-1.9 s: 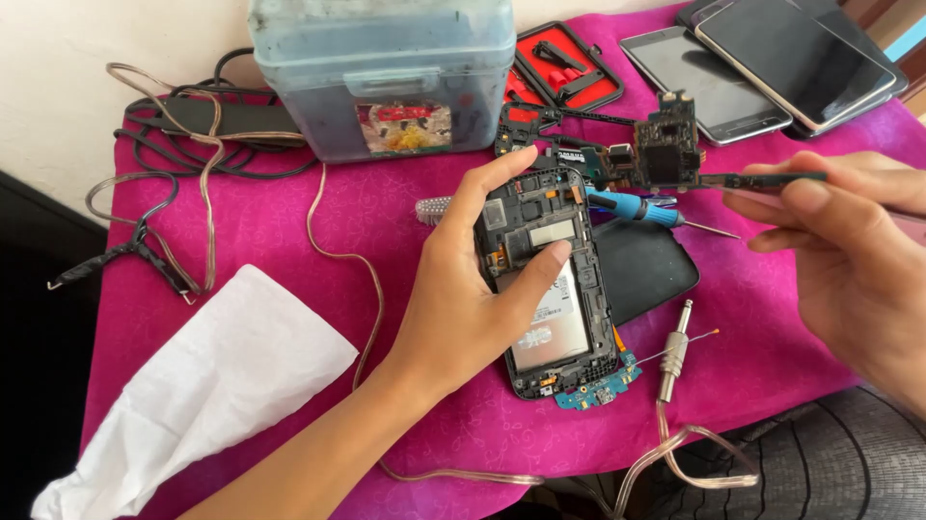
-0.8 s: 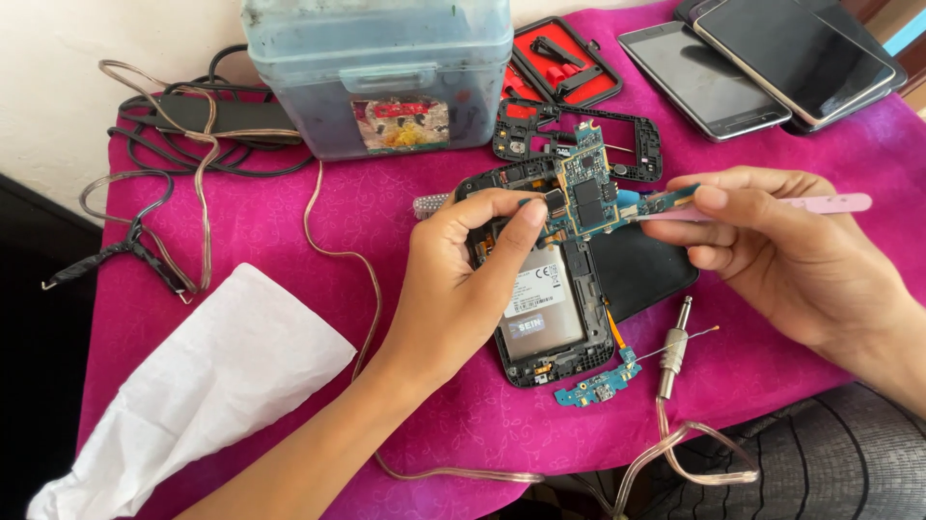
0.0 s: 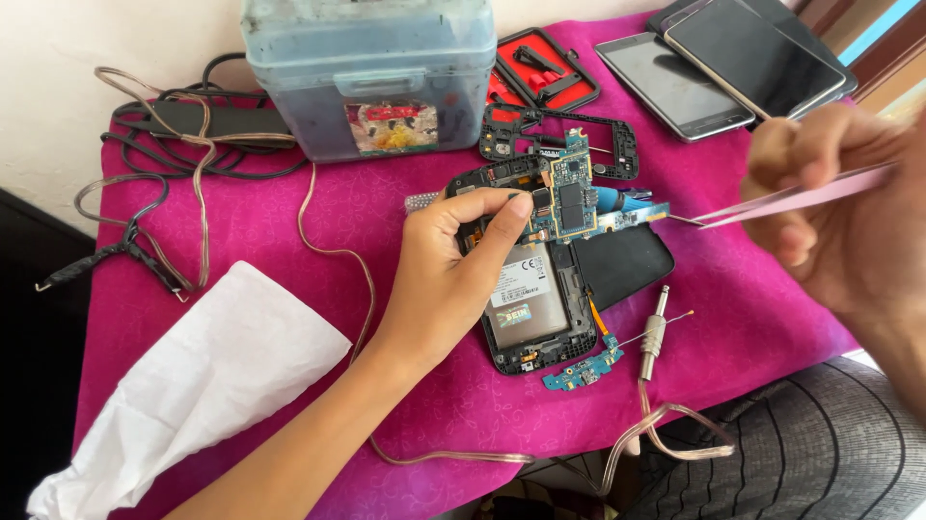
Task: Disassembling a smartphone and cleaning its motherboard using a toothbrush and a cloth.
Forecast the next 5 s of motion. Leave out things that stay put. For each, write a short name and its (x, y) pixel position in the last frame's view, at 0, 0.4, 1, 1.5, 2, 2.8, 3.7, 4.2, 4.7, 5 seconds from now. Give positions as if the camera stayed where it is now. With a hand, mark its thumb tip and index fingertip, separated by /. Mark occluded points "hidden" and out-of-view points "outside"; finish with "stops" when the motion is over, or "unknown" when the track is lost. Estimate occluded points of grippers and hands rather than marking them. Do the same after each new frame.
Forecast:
pink tweezers: (789, 199) (711, 217) (681, 207) (671, 203) (661, 221) (625, 218) (596, 219) stops
left hand: (527, 200)/(543, 215) (526, 198)/(542, 211) (519, 199)/(540, 210) (521, 200)/(539, 223) (523, 201)/(541, 220) (530, 205)/(549, 216) (534, 207)/(544, 232) stops
right hand: (919, 88)/(819, 191) (670, 238)/(681, 210) (659, 227)/(672, 197) (656, 211)/(680, 194) (650, 225)/(671, 216) (613, 233)/(608, 205) (613, 219)/(616, 218) (615, 214)/(619, 222) (613, 213)/(620, 217) (630, 214)/(616, 220)

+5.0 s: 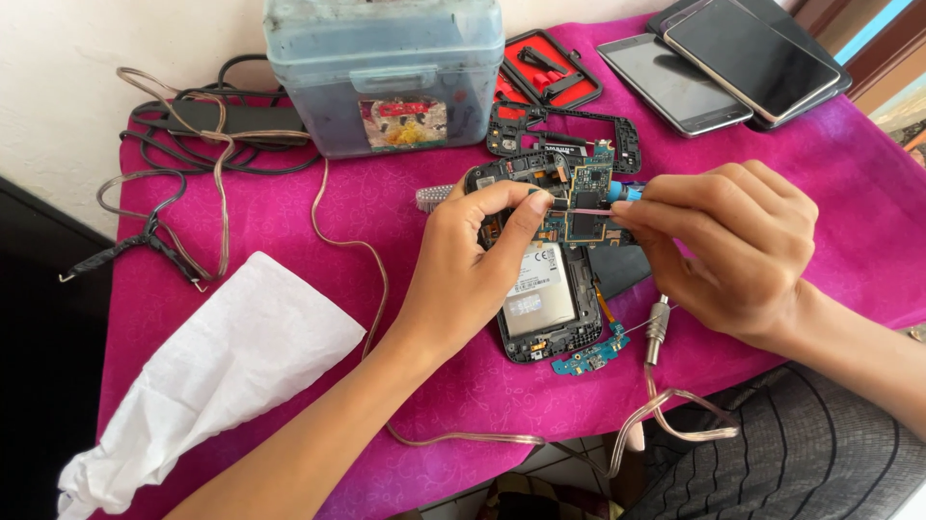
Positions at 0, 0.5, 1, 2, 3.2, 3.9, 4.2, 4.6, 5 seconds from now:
pink tweezers: (605, 212) (606, 211) (607, 208) (606, 212) (610, 210) (616, 203) (646, 187) (621, 205) (608, 215)
left hand: (546, 195)/(550, 229) (546, 193)/(549, 229) (544, 191)/(555, 219) (546, 194)/(553, 223) (545, 197)/(556, 209) (539, 191)/(552, 213) (539, 190)/(547, 220) (539, 193)/(550, 210) (537, 191)/(549, 218)
right hand: (635, 204)/(621, 210) (625, 208)/(624, 209) (618, 202)/(628, 207) (637, 207)/(623, 210) (624, 205)/(631, 207) (623, 208)/(632, 194) (657, 190)/(667, 177) (633, 212)/(638, 203) (618, 221)/(624, 211)

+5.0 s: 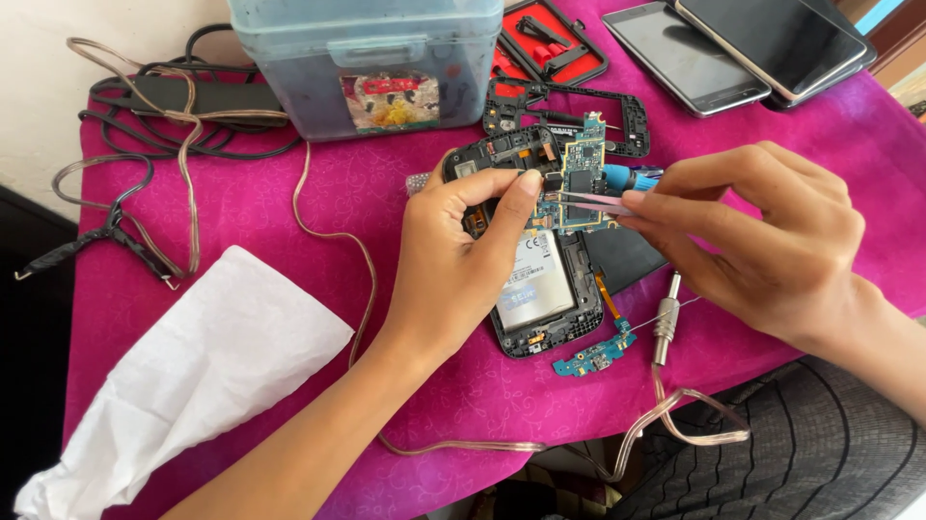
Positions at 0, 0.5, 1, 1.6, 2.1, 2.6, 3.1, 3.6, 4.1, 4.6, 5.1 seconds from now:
blue-green phone motherboard: (580, 186) (580, 185) (581, 184) (574, 161) (572, 166) (572, 166) (572, 163) (588, 170) (566, 203) (568, 205) (568, 217)
pink tweezers: (615, 205) (620, 209) (618, 211) (592, 295) (575, 300) (560, 292) (564, 284) (593, 281) (596, 216) (606, 167) (592, 165)
left hand: (536, 180)/(549, 208) (536, 180)/(545, 215) (535, 178)/(544, 214) (532, 180)/(550, 190) (537, 183)/(551, 205) (537, 182)/(538, 228) (535, 182)/(551, 203) (544, 188)/(557, 200) (552, 183)/(546, 235) (562, 200)/(559, 206) (566, 212)/(563, 202)
right hand: (626, 212)/(633, 201) (633, 201)/(654, 220) (626, 206)/(655, 222) (565, 220)/(567, 189) (566, 226)/(568, 204) (564, 220)/(573, 208) (565, 221)/(571, 198) (574, 214)/(581, 205) (609, 206)/(577, 191) (568, 180)/(588, 179) (559, 197)/(561, 196)

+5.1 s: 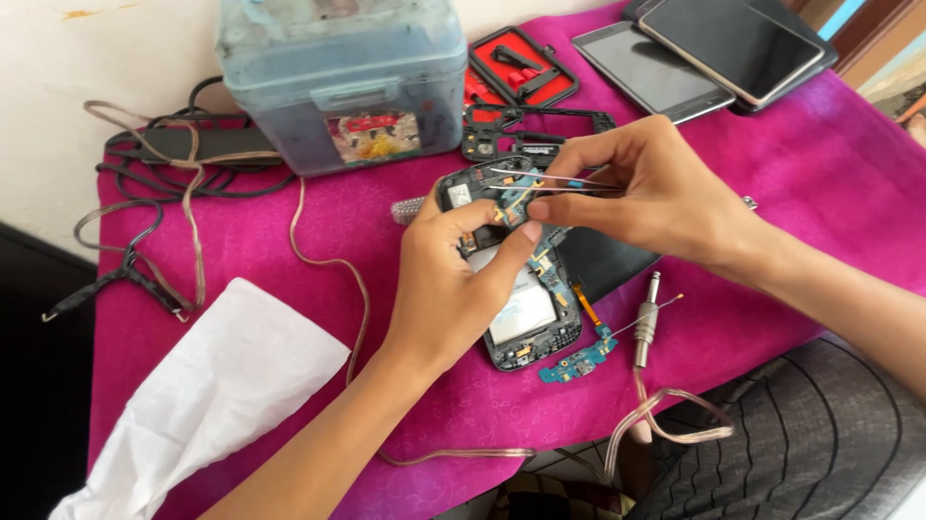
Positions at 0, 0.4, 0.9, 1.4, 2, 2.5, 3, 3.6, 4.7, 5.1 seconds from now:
pink tweezers: (557, 182) (553, 181) (557, 169) (546, 178) (529, 176) (561, 151) (664, 199) (631, 212) (477, 214) (469, 211)
small square camera module: hidden hidden hidden hidden hidden hidden (608, 231) (585, 262) stops
left hand: (533, 228)/(532, 218) (535, 228)/(540, 219) (530, 225)/(521, 236) (527, 224)/(515, 241) (526, 228)/(515, 236) (507, 220)/(506, 245) (520, 214)/(513, 238) (520, 214)/(511, 227) (530, 217)/(528, 209) (522, 216)/(525, 231)
right hand: (529, 213)/(532, 212) (536, 219)/(538, 221) (533, 212)/(526, 215) (532, 210)/(534, 208) (536, 216)/(524, 209) (581, 138)/(575, 157) (619, 244)/(607, 223) (629, 239)/(613, 226) (521, 201)/(511, 205) (517, 202)/(505, 203)

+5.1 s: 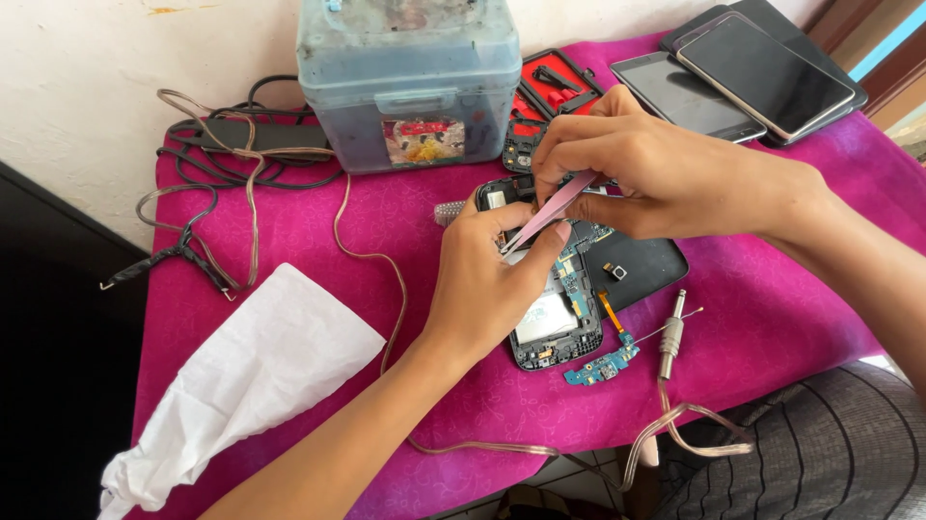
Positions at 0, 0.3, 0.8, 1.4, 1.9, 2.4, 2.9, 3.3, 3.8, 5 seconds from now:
blue-green phone motherboard: (572, 243) (571, 238) (579, 240) (561, 227) (544, 222) (544, 221) (549, 224) (553, 226) (551, 235) (546, 237)
pink tweezers: (553, 207) (553, 202) (604, 157) (686, 238) (700, 197) (664, 198) (678, 205) stops
small component with orange flex cable: hidden hidden hidden (642, 242) (632, 273) (632, 273) (632, 273) (625, 270) (629, 258) (626, 243)
left hand: (565, 224)/(564, 240) (560, 225)/(564, 214) (564, 234)/(552, 239) (551, 214)/(552, 245) (532, 211)/(527, 248) (528, 212)/(521, 244) (534, 214)/(541, 234) (540, 215)/(539, 246) (541, 223)/(537, 253) (546, 235)/(525, 237)
right hand: (560, 211)/(549, 211) (554, 209)/(549, 206) (579, 184)/(580, 183) (638, 265)/(639, 247) (667, 217)/(636, 185) (672, 196)/(650, 188) (654, 256)/(622, 236) (632, 280)/(620, 273) (640, 264)/(615, 260) (635, 253)/(621, 240)

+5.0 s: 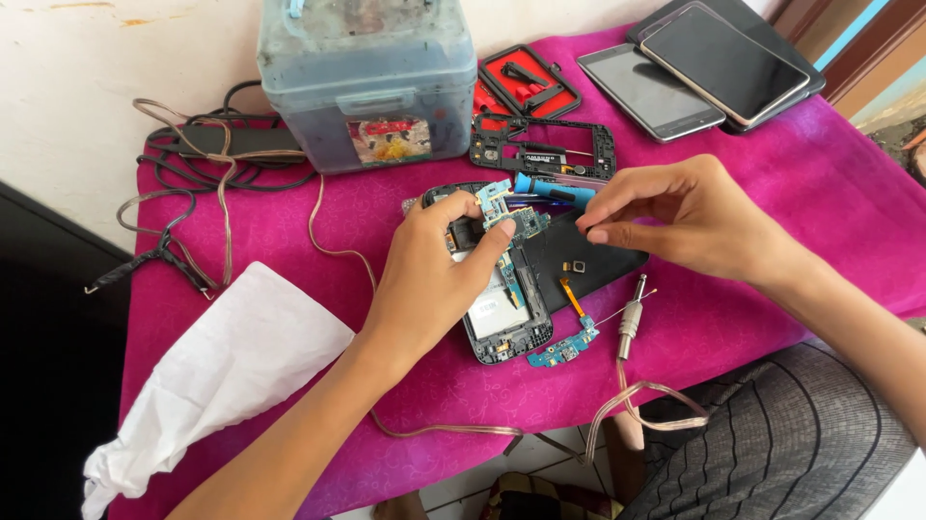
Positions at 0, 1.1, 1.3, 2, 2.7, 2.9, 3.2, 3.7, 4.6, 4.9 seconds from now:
blue-green phone motherboard: (511, 227) (491, 239) (487, 238) (486, 239) (486, 239) hidden hidden hidden hidden hidden
white cloth: (230, 365) (230, 365) (230, 365) (230, 365) (366, 291) (551, 216) (585, 242) (607, 245) (658, 235) (655, 241)
small component with orange flex cable: (584, 230) (576, 255) (574, 256) (575, 253) (600, 214) (627, 178) (617, 188) (615, 182) (612, 169) (611, 170)
left hand: (506, 224)/(489, 227) (491, 250)/(450, 216) (490, 248)/(443, 208) (313, 286)/(313, 225) (324, 323)/(334, 267) (555, 250)/(579, 220) (637, 189)/(636, 197) (632, 184)/(640, 191) (608, 162)/(618, 159) (603, 163)/(613, 155)
right hand: (593, 239)/(579, 227) (588, 262)/(570, 254) (587, 263)/(570, 252) (588, 258)/(570, 244) (602, 221)/(602, 203) (631, 194)/(632, 176) (619, 206)/(616, 187) (614, 238)/(607, 137) (618, 189)/(627, 159) (621, 179)/(623, 162)

